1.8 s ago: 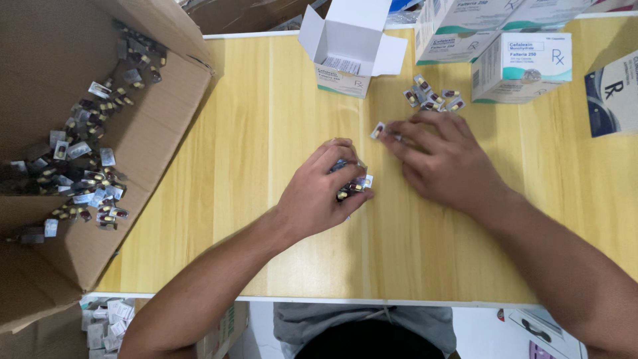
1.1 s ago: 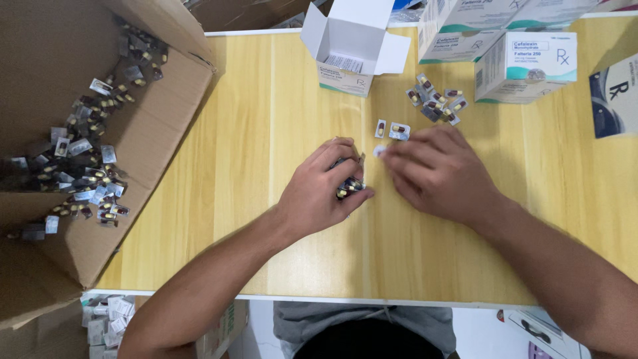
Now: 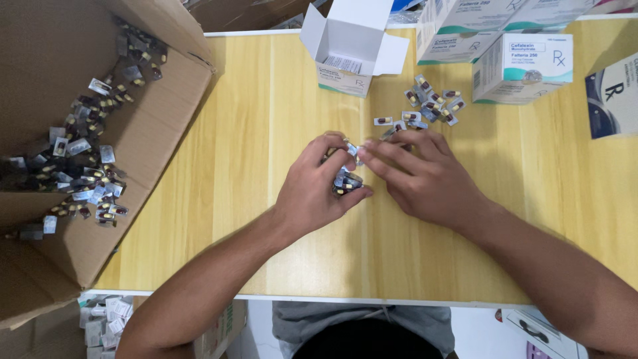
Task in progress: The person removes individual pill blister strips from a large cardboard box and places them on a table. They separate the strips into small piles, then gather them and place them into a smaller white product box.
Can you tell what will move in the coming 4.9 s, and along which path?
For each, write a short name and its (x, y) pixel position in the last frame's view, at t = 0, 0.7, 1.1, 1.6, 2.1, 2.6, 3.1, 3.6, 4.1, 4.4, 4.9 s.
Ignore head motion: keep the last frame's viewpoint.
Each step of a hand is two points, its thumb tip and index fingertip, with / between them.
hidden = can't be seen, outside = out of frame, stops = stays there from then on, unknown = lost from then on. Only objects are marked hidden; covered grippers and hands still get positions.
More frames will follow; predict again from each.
left hand: (368, 193)/(350, 165) (369, 195)/(349, 161) (369, 194)/(368, 141) (370, 192)/(366, 145) (370, 193)/(368, 145) (370, 193)/(366, 145) (370, 193)/(366, 146) (368, 192)/(356, 140) (367, 191)/(353, 137) stops
right hand: (390, 177)/(364, 155) (391, 170)/(369, 149) (422, 140)/(406, 124) (439, 126)/(437, 117) (427, 136)/(415, 119) (424, 149)/(403, 133) (419, 154)/(390, 127) (393, 177)/(366, 153) (393, 176)/(379, 152) (372, 187)/(355, 149) (381, 186)/(375, 133)

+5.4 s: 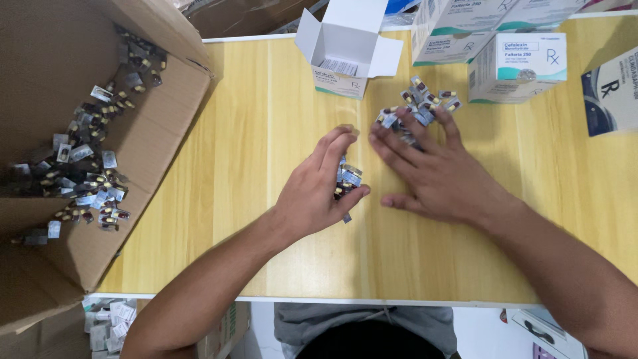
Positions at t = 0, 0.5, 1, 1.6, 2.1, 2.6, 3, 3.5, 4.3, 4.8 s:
small bunch of capsule blisters: (347, 179) (347, 179) (339, 185) (330, 188) (332, 187) (338, 187) (334, 188) (326, 189) (330, 195) (342, 199)
left hand: (366, 191)/(352, 135) (366, 192)/(358, 139) (353, 174)/(350, 142) (341, 168)/(344, 143) (352, 181)/(338, 136) (359, 194)/(345, 147) (353, 200)/(348, 152) (343, 189)/(338, 149) (336, 172)/(338, 160) (341, 182)/(349, 171)
right hand: (381, 201)/(376, 136) (390, 178)/(389, 117) (390, 182)/(371, 167) (377, 207)/(355, 187) (375, 201)/(363, 183) (416, 162)/(414, 157) (387, 182)/(376, 167) (384, 195)/(366, 182) (380, 192)/(380, 184) (372, 195)/(358, 176)

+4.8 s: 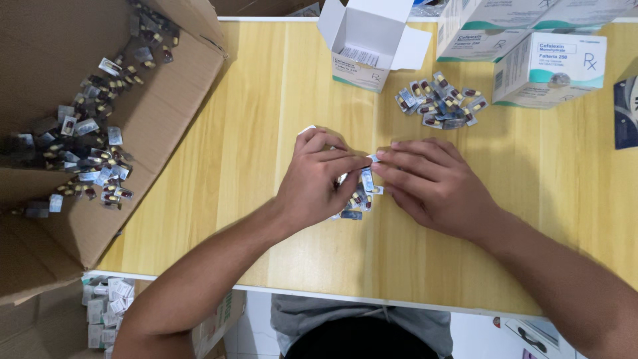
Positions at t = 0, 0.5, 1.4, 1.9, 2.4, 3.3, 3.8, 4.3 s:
small bunch of capsule blisters: (356, 191) (351, 188) (354, 188) (357, 189) (356, 192) (354, 193) (344, 193) (337, 194)
left hand: (356, 174)/(366, 163) (352, 164)/(353, 146) (364, 176)/(365, 163) (367, 186)/(367, 169) (370, 190)/(370, 172) (371, 210)/(367, 199) (344, 160)/(352, 146) (347, 161)/(351, 143)
right hand: (388, 189)/(375, 169) (414, 165)/(401, 145) (393, 197)/(395, 191) (416, 168)/(418, 150) (407, 179)/(403, 163) (399, 178)/(381, 165) (380, 204)/(371, 194) (371, 219)/(379, 198)

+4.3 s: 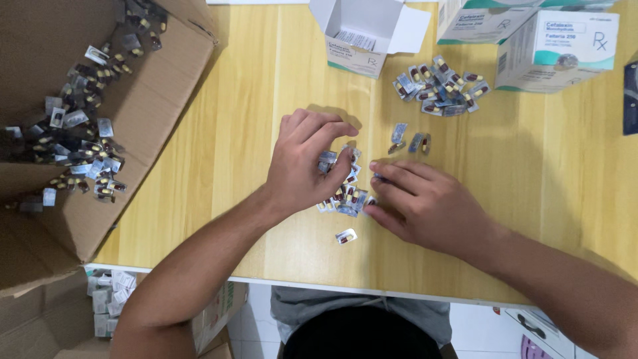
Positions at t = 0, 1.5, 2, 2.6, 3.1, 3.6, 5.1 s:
loose heap of capsule blisters: (440, 87) (440, 87) (440, 87) (440, 87) (436, 94) (427, 110) (427, 110)
left hand: (347, 151)/(350, 132) (345, 147)/(347, 128) (343, 148)/(345, 130) (344, 147)/(344, 128) (337, 143)/(337, 128) (310, 123)/(316, 113) (313, 154)/(310, 140)
right hand: (372, 210)/(379, 189) (392, 202)/(367, 188) (358, 254)/(345, 232) (390, 182)/(367, 165) (420, 136)/(403, 123) (354, 163)/(352, 147) (366, 140)/(361, 131)

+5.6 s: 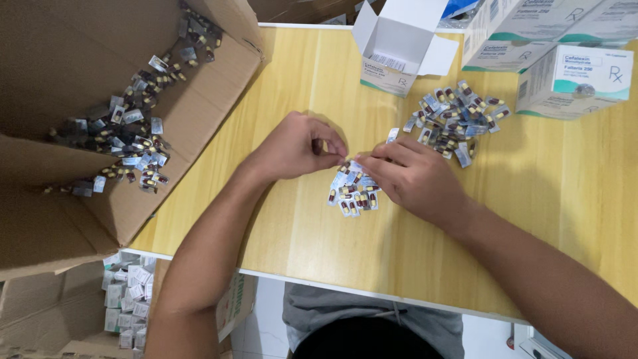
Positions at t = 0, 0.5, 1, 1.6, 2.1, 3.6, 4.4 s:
small bunch of capsule blisters: (353, 188) (353, 188) (353, 188) (360, 193) (356, 189) (347, 177) (347, 177)
loose heap of capsule blisters: (456, 118) (456, 118) (456, 118) (456, 118) (456, 118) (456, 118) (470, 109)
left hand: (342, 161)/(343, 153) (346, 162)/(350, 147) (350, 151)/(350, 128) (364, 223)/(370, 173) (366, 209)/(367, 177) (363, 194)/(363, 176) (365, 194)/(366, 176)
right hand: (367, 172)/(358, 162) (373, 161)/(371, 150) (395, 142)/(387, 133) (386, 216)/(375, 194) (387, 192)/(387, 186) (399, 156)/(394, 138) (425, 133)/(415, 113)

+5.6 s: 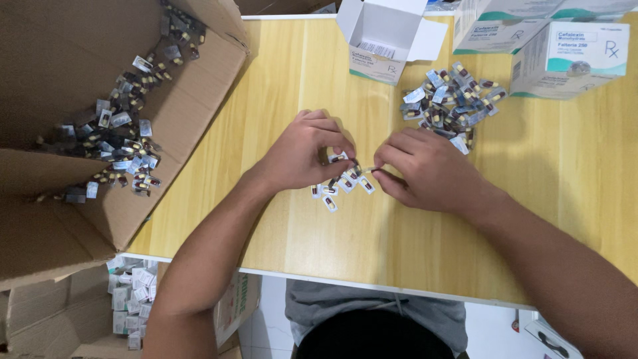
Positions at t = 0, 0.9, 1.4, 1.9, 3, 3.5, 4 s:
small bunch of capsule blisters: (340, 177) (325, 190) stops
left hand: (347, 165)/(350, 157) (334, 157)/(340, 142) (335, 162)/(336, 151) (332, 165)/(333, 157) (316, 187)/(315, 175) (325, 184)/(326, 169) (329, 184)/(332, 171)
right hand: (377, 176)/(384, 166) (371, 159)/(356, 151) (357, 170)/(358, 165) (351, 198)/(330, 187) (347, 181)/(333, 173) (339, 186)/(335, 169) (362, 154)/(356, 151)

